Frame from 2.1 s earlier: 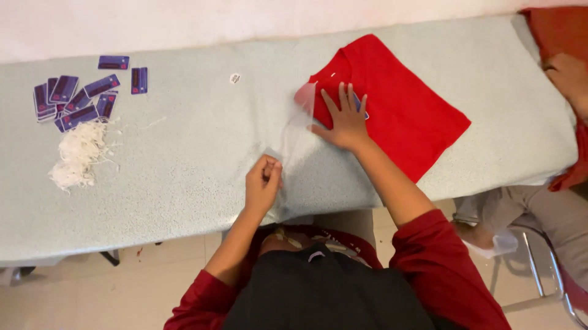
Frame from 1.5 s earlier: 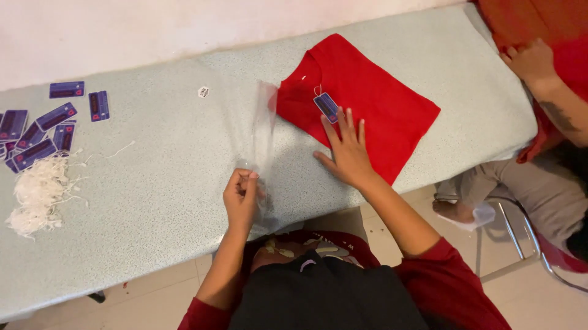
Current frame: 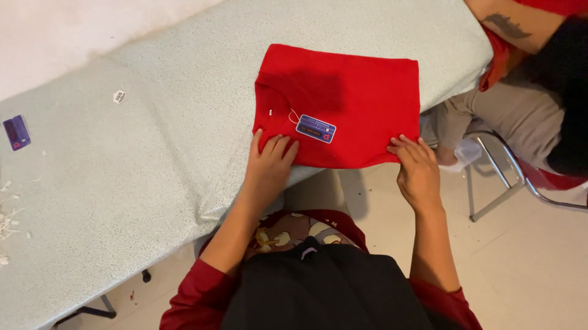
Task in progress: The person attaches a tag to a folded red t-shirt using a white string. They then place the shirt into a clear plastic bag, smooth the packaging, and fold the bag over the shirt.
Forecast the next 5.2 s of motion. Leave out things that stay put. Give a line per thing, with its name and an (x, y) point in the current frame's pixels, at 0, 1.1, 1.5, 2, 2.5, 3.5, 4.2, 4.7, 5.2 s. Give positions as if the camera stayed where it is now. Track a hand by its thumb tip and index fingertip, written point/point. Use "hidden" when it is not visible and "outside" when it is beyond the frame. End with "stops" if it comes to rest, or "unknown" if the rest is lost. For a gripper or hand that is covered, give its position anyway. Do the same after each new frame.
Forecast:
red t-shirt with hang tag: (338, 107) (340, 101) (337, 104) (329, 110) (324, 111) (284, 145) (246, 185) (223, 201) (210, 195)
clear plastic bag: (161, 147) (161, 147) (161, 147) (161, 147) (161, 147) (177, 147) (158, 149) (149, 158) (133, 157)
left hand: (290, 161)/(297, 143) (266, 80)/(265, 83) (285, 81)/(267, 84) (249, 185)/(232, 164) (203, 238)/(190, 208) (173, 200)/(175, 203) (186, 201)/(185, 200) (192, 199)/(165, 185) (184, 204)/(165, 180)
right hand: (403, 156)/(387, 151) (402, 84)/(402, 89) (380, 85)/(397, 71) (263, 103)/(276, 89) (264, 94)/(280, 94) (267, 129)/(256, 125) (193, 155)/(196, 152) (170, 179)/(173, 173) (146, 170)/(164, 152)

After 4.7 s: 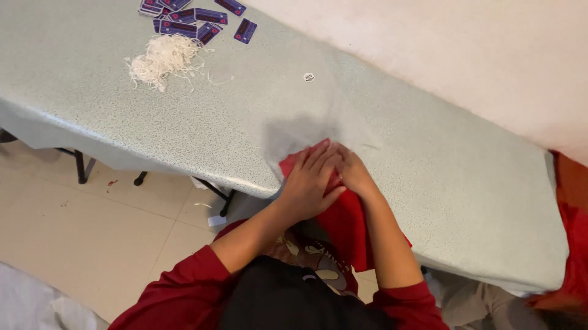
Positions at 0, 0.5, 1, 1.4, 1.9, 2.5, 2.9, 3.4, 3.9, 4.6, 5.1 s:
red t-shirt with hang tag: (340, 204) (328, 190) (330, 189) (308, 155) (307, 143) (335, 122) (418, 165) (411, 152) (415, 153) (410, 152) (414, 142)
clear plastic bag: (314, 128) (302, 116) (308, 122) (308, 121) (308, 122) (324, 123) (399, 155) (391, 153) (380, 157) (377, 162) (381, 146)
left hand: (343, 185)/(340, 160) (328, 181)/(339, 157) (342, 167)/(350, 144) (338, 177)/(341, 151) (298, 193)/(296, 153) (315, 190)/(331, 162) (387, 230)/(396, 187) (374, 214)/(385, 175) (359, 162)/(370, 133) (409, 138)/(425, 118) (382, 234)/(422, 201)
right hand: (329, 157)/(324, 153) (317, 135)/(323, 134) (322, 134)/(322, 136) (305, 99)/(308, 100) (297, 161)/(291, 135) (330, 138)/(325, 114) (389, 190)/(409, 164) (394, 178)/(406, 157) (383, 207)/(408, 183) (398, 204)/(421, 191) (408, 206)/(441, 199)

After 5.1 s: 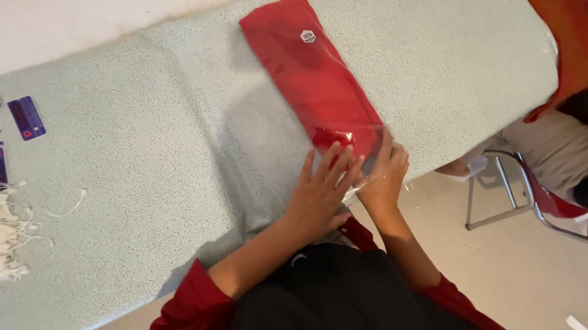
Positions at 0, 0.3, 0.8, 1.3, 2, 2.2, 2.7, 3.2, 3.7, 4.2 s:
red t-shirt with hang tag: (312, 81) (316, 81) (320, 89) (318, 91) (316, 94) (314, 94) (310, 105) (292, 107) (293, 101) (291, 102)
clear plastic bag: (285, 108) (289, 104) (294, 112) (292, 119) (293, 119) (291, 117) (287, 123) (280, 128) (282, 118) (286, 118)
left hand: (347, 211)/(361, 158) (344, 181)/(356, 152) (357, 184)/(356, 153) (363, 190)/(365, 159) (371, 205)/(374, 174) (370, 203)/(371, 173) (362, 200)/(366, 170) (361, 202)/(362, 173) (315, 213)/(327, 193) (316, 217)/(324, 194)
right hand: (355, 156)/(382, 127) (350, 151)/(380, 136) (347, 145)/(376, 127) (338, 140)/(354, 121) (320, 104)/(330, 84) (292, 78)/(305, 59) (269, 76)/(259, 71) (227, 85)/(211, 69) (239, 102)/(219, 73) (235, 108)/(219, 83)

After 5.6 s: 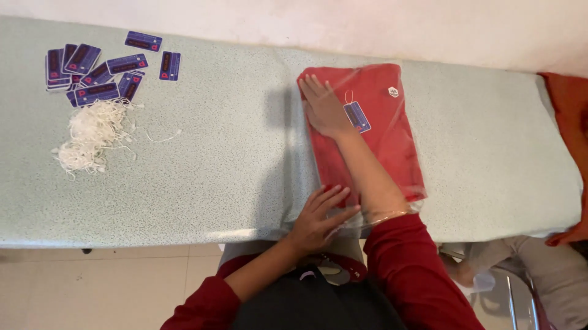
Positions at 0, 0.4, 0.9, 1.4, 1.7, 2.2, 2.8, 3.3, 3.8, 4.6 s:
red t-shirt with hang tag: (363, 133) (366, 130) (376, 132) (393, 151) (411, 171) outside outside (414, 263) (421, 185) (399, 148)
clear plastic bag: (358, 139) (367, 133) (378, 137) (392, 158) (410, 177) outside outside (411, 265) (417, 190) (397, 156)
left hand: (345, 229)/(358, 210) (346, 226)/(360, 207) (339, 214)/(355, 198) (340, 225)/(344, 209) (334, 230)/(341, 218) (326, 249)/(337, 241) (305, 273)/(306, 266) (329, 204)/(316, 211) (355, 185)/(353, 157) (344, 115)/(330, 83)
right hand: (305, 102)/(300, 82) (306, 103)/(300, 79) (377, 197)/(386, 171) (345, 204)/(341, 179) (332, 210)/(319, 191) (339, 275)/(340, 259) (371, 305)/(371, 283) (439, 192)/(442, 201) (403, 177)/(425, 156) (399, 97)/(400, 84)

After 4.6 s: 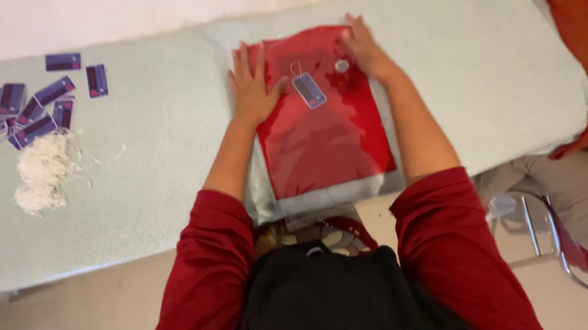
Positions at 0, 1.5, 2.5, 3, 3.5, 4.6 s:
red t-shirt with hang tag: (317, 112) (349, 148) (347, 148) (324, 150) (305, 132) (303, 112)
clear plastic bag: (319, 121) (350, 155) (346, 153) (326, 154) (290, 156) (296, 125)
left hand: (284, 78)/(259, 47) (313, 224)/(290, 184) (310, 224)/(302, 197) (308, 220)/(307, 196) (311, 219)/(311, 200) (311, 215)/(314, 202)
right hand: (343, 39)/(344, 22) (425, 184)/(431, 180) (384, 181)/(395, 159) (345, 187)/(337, 164) (258, 109)/(251, 89) (284, 83)/(291, 55)

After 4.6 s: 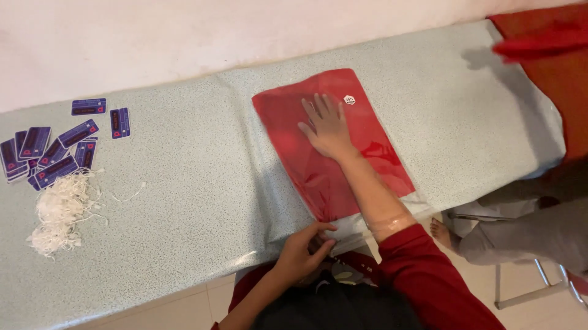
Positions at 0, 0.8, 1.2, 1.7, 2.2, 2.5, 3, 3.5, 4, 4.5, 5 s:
red t-shirt with hang tag: (333, 145) (331, 150) (340, 153) (341, 155) (336, 154) (338, 161) (342, 163) (334, 157) (333, 154) (331, 156) (327, 132)
clear plastic bag: (335, 154) (332, 158) (341, 161) (341, 163) (338, 163) (339, 167) (342, 169) (334, 160) (333, 154) (331, 156) (327, 132)
left hand: (332, 243)/(335, 231) (321, 242)/(329, 236) (316, 244)/(320, 239) (317, 247)/(307, 218) (307, 239)/(289, 215) (312, 241)/(289, 215) (312, 246)/(298, 216) (300, 230)/(305, 219) (304, 246)/(308, 238) (331, 210)/(313, 176) (315, 169)/(303, 146)
right hand: (299, 123)/(304, 99) (373, 192)/(380, 168) (388, 196)/(392, 176) (393, 215)/(401, 191) (447, 203)/(443, 198) (421, 200)/(424, 201) (419, 203)/(422, 197) (412, 195)/(417, 187) (421, 199)/(414, 202) (363, 197)/(361, 169) (367, 162)/(367, 134)

